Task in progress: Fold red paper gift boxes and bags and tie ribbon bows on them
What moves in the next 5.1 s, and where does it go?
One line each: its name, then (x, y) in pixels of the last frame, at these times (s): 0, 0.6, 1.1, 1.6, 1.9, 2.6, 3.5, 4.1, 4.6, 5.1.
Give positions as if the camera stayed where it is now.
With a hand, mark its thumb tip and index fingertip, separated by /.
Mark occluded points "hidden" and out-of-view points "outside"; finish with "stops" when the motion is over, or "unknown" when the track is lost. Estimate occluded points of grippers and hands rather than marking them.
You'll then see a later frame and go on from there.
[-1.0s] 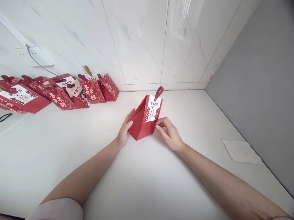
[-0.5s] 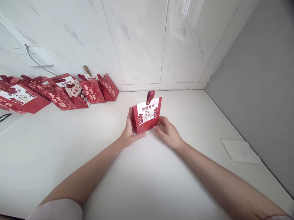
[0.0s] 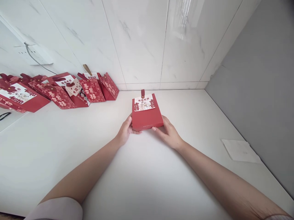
red gift box with white illustrated card: (146, 112) (149, 114) (149, 114) (141, 114) (129, 108) (126, 112) (151, 112) (149, 118) (138, 122) (154, 128)
left hand: (129, 116)/(137, 111) (131, 120)/(138, 113) (129, 117)/(138, 114) (140, 128)/(142, 112) (120, 114)/(137, 113) (115, 113)/(130, 115) (140, 126)/(145, 120) (134, 118)/(140, 117) (126, 124)/(122, 110) (145, 135)/(141, 126)
right hand: (155, 128)/(153, 116) (160, 123)/(160, 111) (162, 121)/(161, 111) (159, 131)/(150, 126) (161, 127)/(162, 117) (159, 127)/(158, 119) (155, 127)/(161, 111) (164, 116)/(161, 115) (156, 133)/(155, 128) (146, 148)/(136, 148)

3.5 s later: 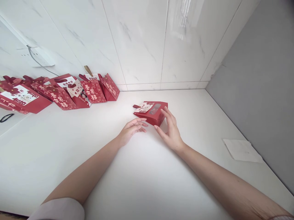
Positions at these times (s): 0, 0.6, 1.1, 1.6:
red gift box with white illustrated card: (152, 112) (150, 118) (139, 122) (155, 128)
left hand: (141, 126)/(146, 120) (135, 118)/(141, 117) (128, 124)/(123, 111) (146, 135)/(142, 126)
right hand: (156, 127)/(162, 111) (165, 116)/(162, 115) (157, 133)/(156, 128) (148, 148)/(137, 147)

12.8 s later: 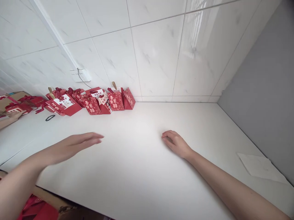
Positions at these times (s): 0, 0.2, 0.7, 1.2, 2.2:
red floral gift box with red strap: (129, 99) (129, 99) (130, 97) (165, 121) (161, 124)
left hand: (104, 138)/(107, 135) (130, 116)/(128, 107) (134, 104)/(125, 102) (157, 132)/(156, 119) (154, 134)/(155, 128)
right hand: (165, 139)/(162, 139) (164, 139)/(161, 139) (164, 136)/(161, 137) (173, 124)/(175, 117) (164, 133)/(166, 125)

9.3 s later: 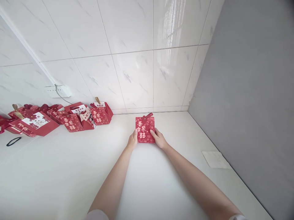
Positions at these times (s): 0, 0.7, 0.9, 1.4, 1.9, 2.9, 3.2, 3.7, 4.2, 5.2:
red floral gift box with red strap: (145, 130) (145, 129) (145, 128) (145, 127) (145, 127) (145, 125) (146, 125) (147, 125) (147, 123) (149, 127)
left hand: (137, 129)/(142, 130) (136, 127)/(141, 129) (136, 126)/(141, 129) (136, 126)/(141, 128) (137, 127)/(141, 128) (137, 126)/(139, 124) (139, 127)/(139, 123) (140, 127)/(140, 123) (141, 128)/(136, 121) (149, 136)/(145, 124)
right hand: (151, 130)/(149, 129) (151, 130)/(149, 130) (151, 130)/(149, 130) (153, 128)/(150, 126) (153, 128)/(150, 127) (150, 137)/(152, 121) (151, 136)/(153, 121) (151, 134)/(154, 121) (151, 133)/(154, 122) (151, 134)/(149, 125)

